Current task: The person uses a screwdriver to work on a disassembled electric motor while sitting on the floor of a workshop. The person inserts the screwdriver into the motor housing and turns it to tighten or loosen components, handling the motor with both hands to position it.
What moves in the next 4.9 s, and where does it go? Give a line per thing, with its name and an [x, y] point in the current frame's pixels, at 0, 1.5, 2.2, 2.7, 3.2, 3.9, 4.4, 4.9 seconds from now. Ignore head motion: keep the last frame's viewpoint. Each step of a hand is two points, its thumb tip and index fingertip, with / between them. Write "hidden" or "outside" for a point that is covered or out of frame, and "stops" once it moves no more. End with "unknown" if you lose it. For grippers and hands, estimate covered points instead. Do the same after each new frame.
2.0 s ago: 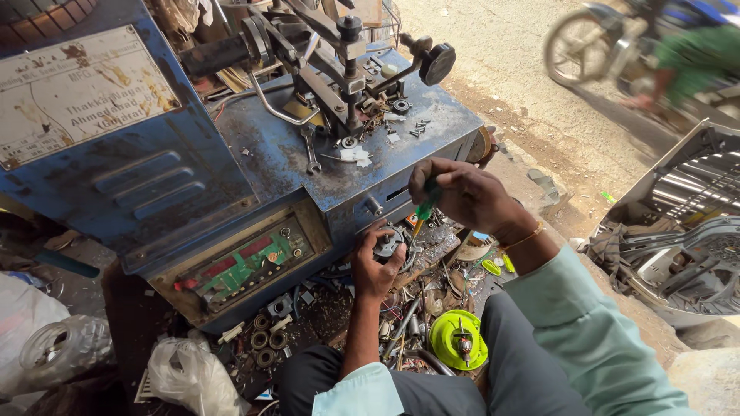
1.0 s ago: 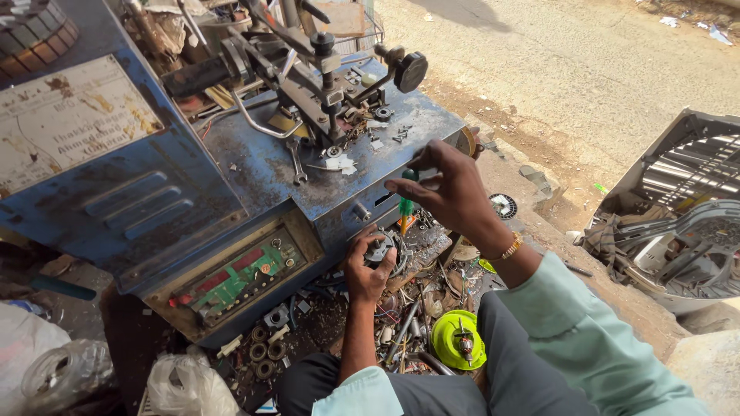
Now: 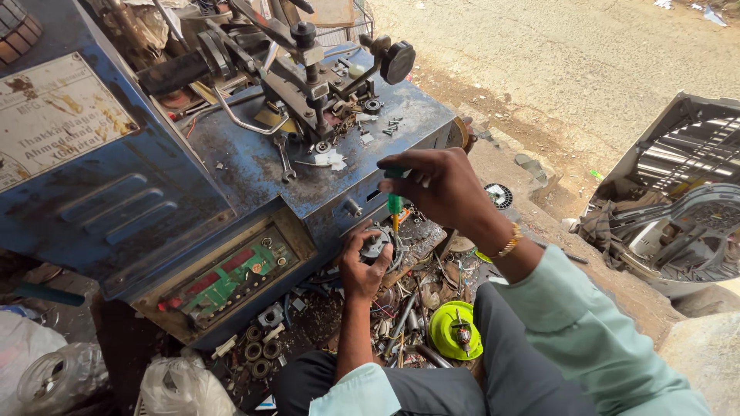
green-handled screwdriver: [394, 210] [402, 206] [395, 166] [361, 195] [406, 164] [424, 164] [414, 175] [410, 190]
right hand: [384, 186]/[382, 164] [403, 184]/[394, 163] [377, 181]/[404, 141] [376, 212]/[387, 193] [394, 196]/[393, 188] [418, 151]/[407, 166] [405, 168]/[402, 187] [399, 184]/[396, 194]

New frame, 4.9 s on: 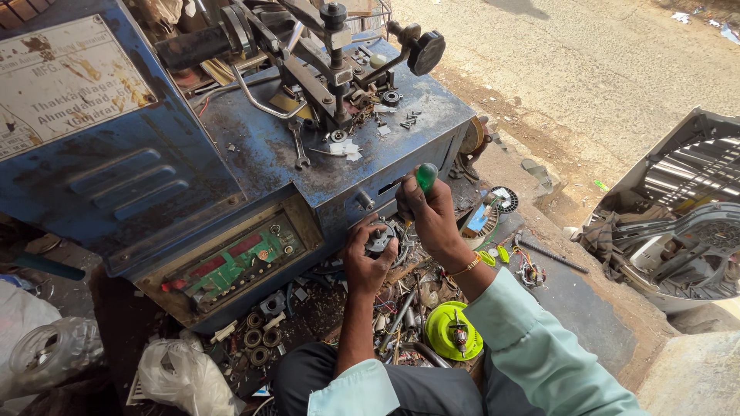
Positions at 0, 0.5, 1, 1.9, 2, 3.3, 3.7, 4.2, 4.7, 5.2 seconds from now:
green-handled screwdriver: [421, 187] [397, 198] [404, 202] [406, 205] [407, 209] [410, 204] [407, 212] [409, 216] [412, 208] [411, 214]
right hand: [411, 180]/[406, 190] [401, 175]/[381, 164] [396, 189]/[405, 156] [403, 179]/[390, 161] [409, 183]/[403, 165] [397, 179]/[407, 159] [407, 188]/[396, 165] [408, 192]/[401, 170] [420, 185]/[412, 165] [399, 189]/[393, 169]

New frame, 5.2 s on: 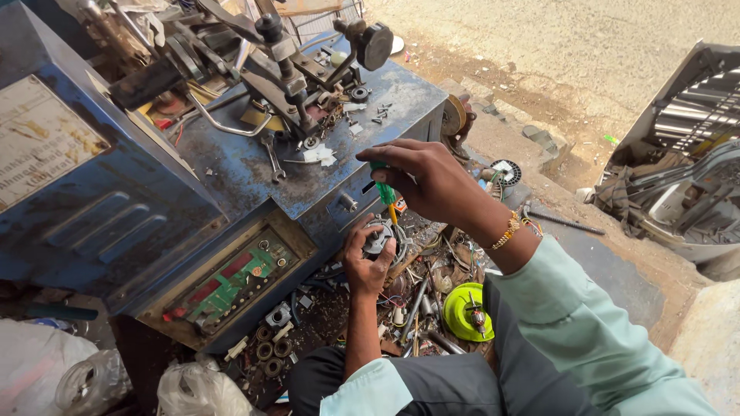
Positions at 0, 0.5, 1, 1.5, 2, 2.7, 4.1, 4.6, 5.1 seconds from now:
right hand: [374, 176]/[364, 156] [382, 190]/[371, 164] [390, 182]/[379, 158] [381, 193]/[365, 168] [374, 182]/[382, 154] [381, 183]/[374, 158] [374, 171]/[381, 149] [380, 170]/[385, 145] [364, 174]/[369, 150]

